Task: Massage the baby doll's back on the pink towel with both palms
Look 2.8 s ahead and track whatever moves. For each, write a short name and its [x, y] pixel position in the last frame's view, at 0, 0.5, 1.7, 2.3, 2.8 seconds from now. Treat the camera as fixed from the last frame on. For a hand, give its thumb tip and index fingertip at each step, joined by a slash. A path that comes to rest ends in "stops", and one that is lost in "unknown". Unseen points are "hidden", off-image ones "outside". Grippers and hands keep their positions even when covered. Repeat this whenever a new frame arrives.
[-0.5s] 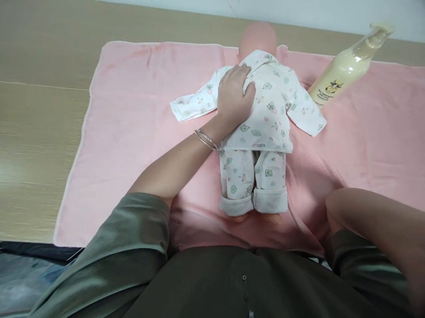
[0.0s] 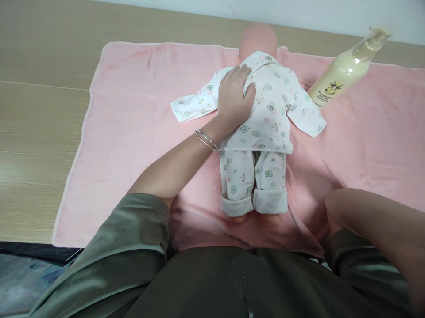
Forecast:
left hand: [251, 87]/[258, 70] [253, 83]/[256, 78] [249, 87]/[252, 72] stops

